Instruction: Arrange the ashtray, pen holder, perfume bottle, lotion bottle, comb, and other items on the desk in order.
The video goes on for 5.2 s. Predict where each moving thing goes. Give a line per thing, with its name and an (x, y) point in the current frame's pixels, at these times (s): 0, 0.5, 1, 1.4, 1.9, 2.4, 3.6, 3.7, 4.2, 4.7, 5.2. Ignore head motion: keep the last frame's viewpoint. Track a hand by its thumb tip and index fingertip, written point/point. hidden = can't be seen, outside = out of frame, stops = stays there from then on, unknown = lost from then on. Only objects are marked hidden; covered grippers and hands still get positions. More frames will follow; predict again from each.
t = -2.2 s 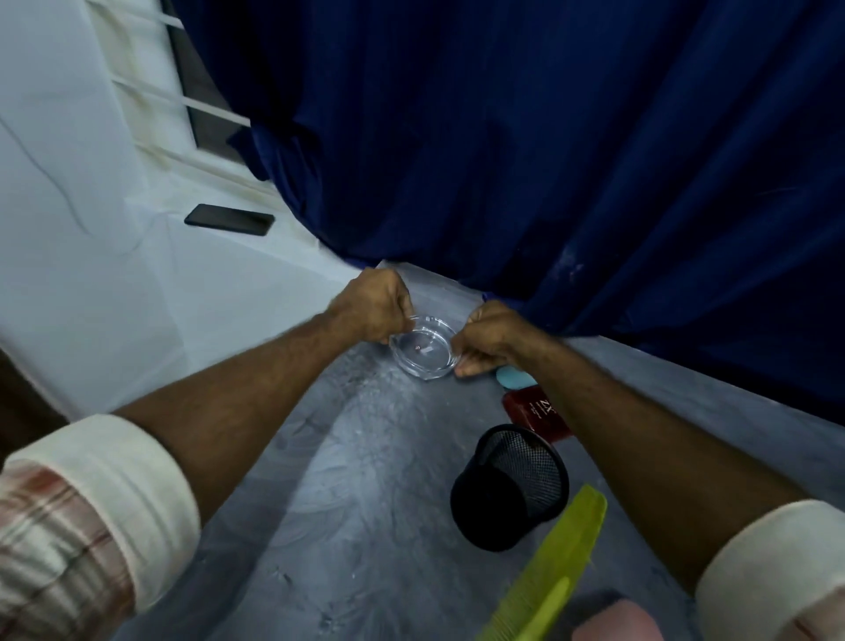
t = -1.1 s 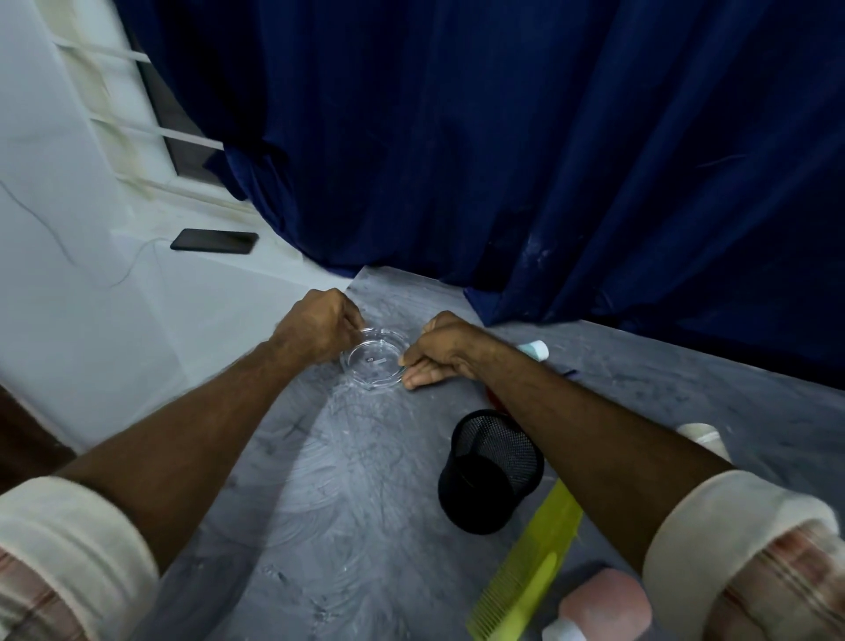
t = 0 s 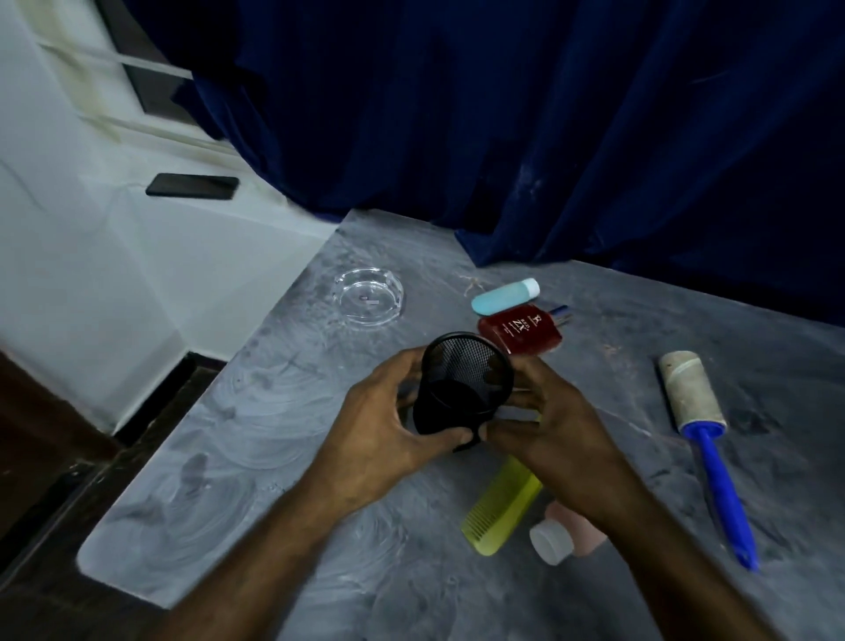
black mesh pen holder: (461, 387) (356, 333) (347, 342) stops
red perfume bottle: (519, 330) (519, 330) (519, 330) (519, 330) (536, 332) (529, 330) (456, 288) (456, 287) (462, 288) stops
left hand: (472, 437)/(449, 355) (374, 370)/(337, 303) (365, 375)/(329, 318) (357, 369)/(302, 302) (536, 356)/(513, 304) (530, 355)/(499, 305) (459, 342)/(426, 272) (455, 338)/(431, 270) (454, 341)/(437, 271) (456, 342)/(435, 272) (504, 354)/(446, 288)
right hand: (483, 432)/(483, 367) (382, 370)/(377, 315) (375, 373)/(370, 319) (393, 365)/(395, 307) (580, 330)/(581, 334) (560, 335)/(560, 340) (459, 280)/(457, 261) (458, 280)/(457, 260) (465, 281)/(466, 261) (461, 283)/(462, 262) (512, 283)/(510, 253)

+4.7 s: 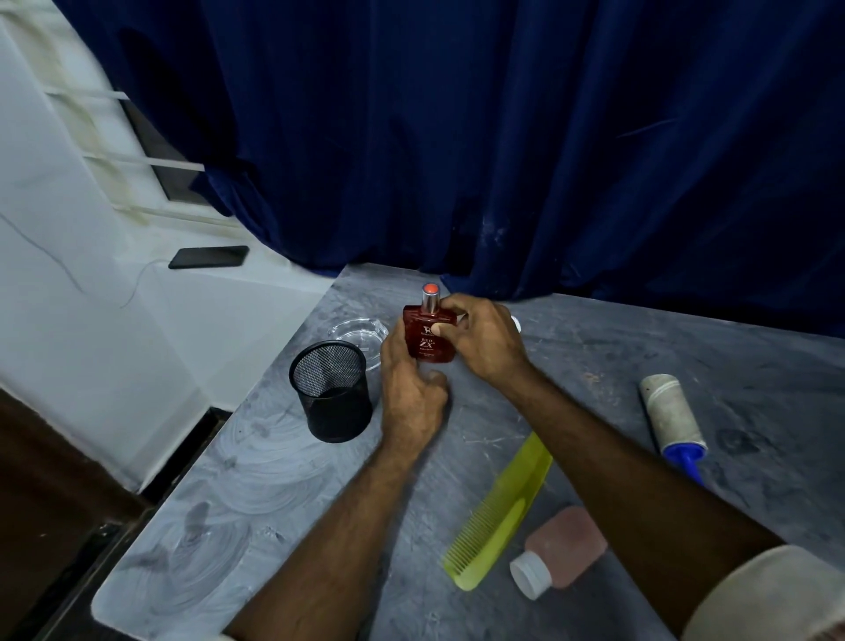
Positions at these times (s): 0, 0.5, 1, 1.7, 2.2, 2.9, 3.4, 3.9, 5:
light blue lotion bottle: (515, 324) (515, 324) (489, 338) (528, 332) (433, 353) (422, 359) (423, 359) (422, 361) (421, 352)
pink lotion bottle: (561, 549) (561, 549) (561, 549) (561, 549) (561, 549) (561, 549) (561, 549) (561, 549) (575, 529)
left hand: (436, 382)/(412, 318) (477, 390)/(420, 333) (528, 371)/(531, 359) (534, 361)/(518, 330) (448, 398)/(414, 337) (443, 410)/(404, 345) (444, 405)/(404, 346) (447, 401)/(404, 348) (588, 565)/(566, 518)
right hand: (436, 326)/(437, 307) (485, 322)/(483, 295) (505, 324)/(494, 317) (526, 353)/(537, 345) (428, 364)/(437, 348) (423, 366)/(434, 352) (423, 368)/(434, 352) (422, 376)/(432, 354) (606, 533)/(622, 526)

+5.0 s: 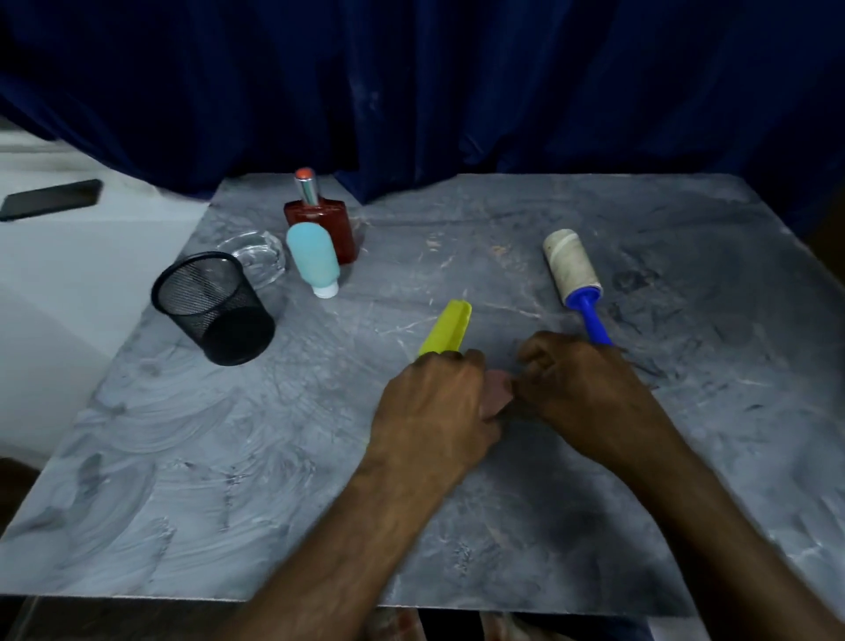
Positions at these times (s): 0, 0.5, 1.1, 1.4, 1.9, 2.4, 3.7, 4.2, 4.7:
pink lotion bottle: (495, 391) (415, 306) (311, 291) (316, 294) (318, 296) (314, 298) stops
yellow-green comb: (445, 336) (445, 336) (445, 336) (445, 336) (445, 336) (445, 336) (420, 365) (383, 292) (376, 299)
left hand: (498, 412)/(477, 378) (402, 309)/(377, 261) (341, 333)/(276, 274) (350, 338)/(283, 276) (353, 341)/(287, 278) (355, 345)/(278, 283) (398, 445)/(383, 411) (394, 361)/(365, 323) (382, 348)/(359, 324)
right hand: (513, 382)/(528, 373) (400, 312)/(401, 302) (301, 291)/(302, 273) (307, 290)/(308, 274) (308, 298)/(312, 275) (312, 302)/(320, 271) (455, 282)/(462, 276) (406, 226)/(407, 221) (394, 243)/(391, 242)

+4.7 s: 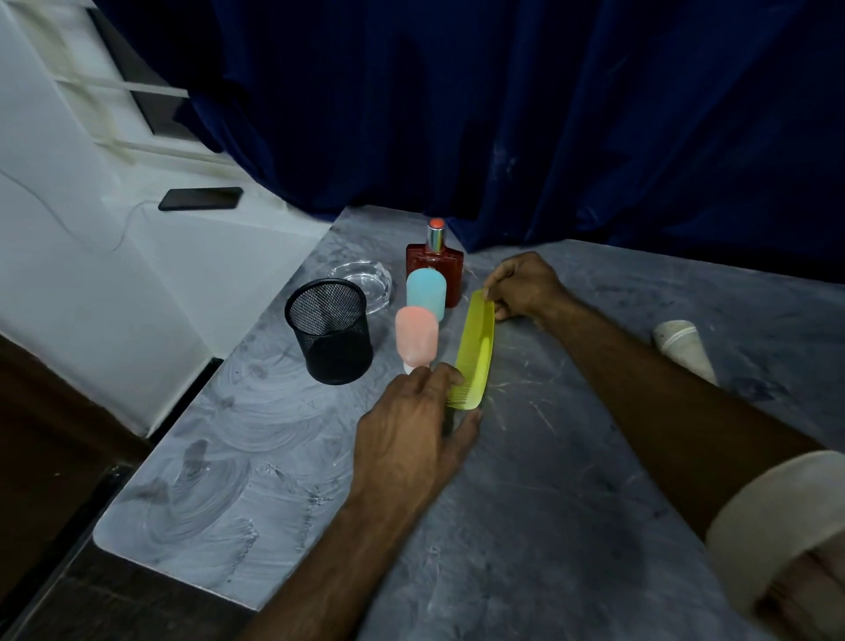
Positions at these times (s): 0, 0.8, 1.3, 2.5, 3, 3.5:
lint roller with blue handle: (688, 354) (688, 354) (688, 354) (543, 368) (531, 366) (531, 367)
left hand: (478, 405)/(457, 373) (480, 413)/(454, 382) (611, 435)/(596, 408) (543, 419)/(540, 374) (537, 414)/(523, 367) (535, 411)/(518, 358)
right hand: (493, 296)/(491, 294) (491, 296)/(488, 295) (703, 351)/(709, 362) (529, 368)/(532, 386) (531, 366)/(538, 392) (529, 364)/(536, 397)

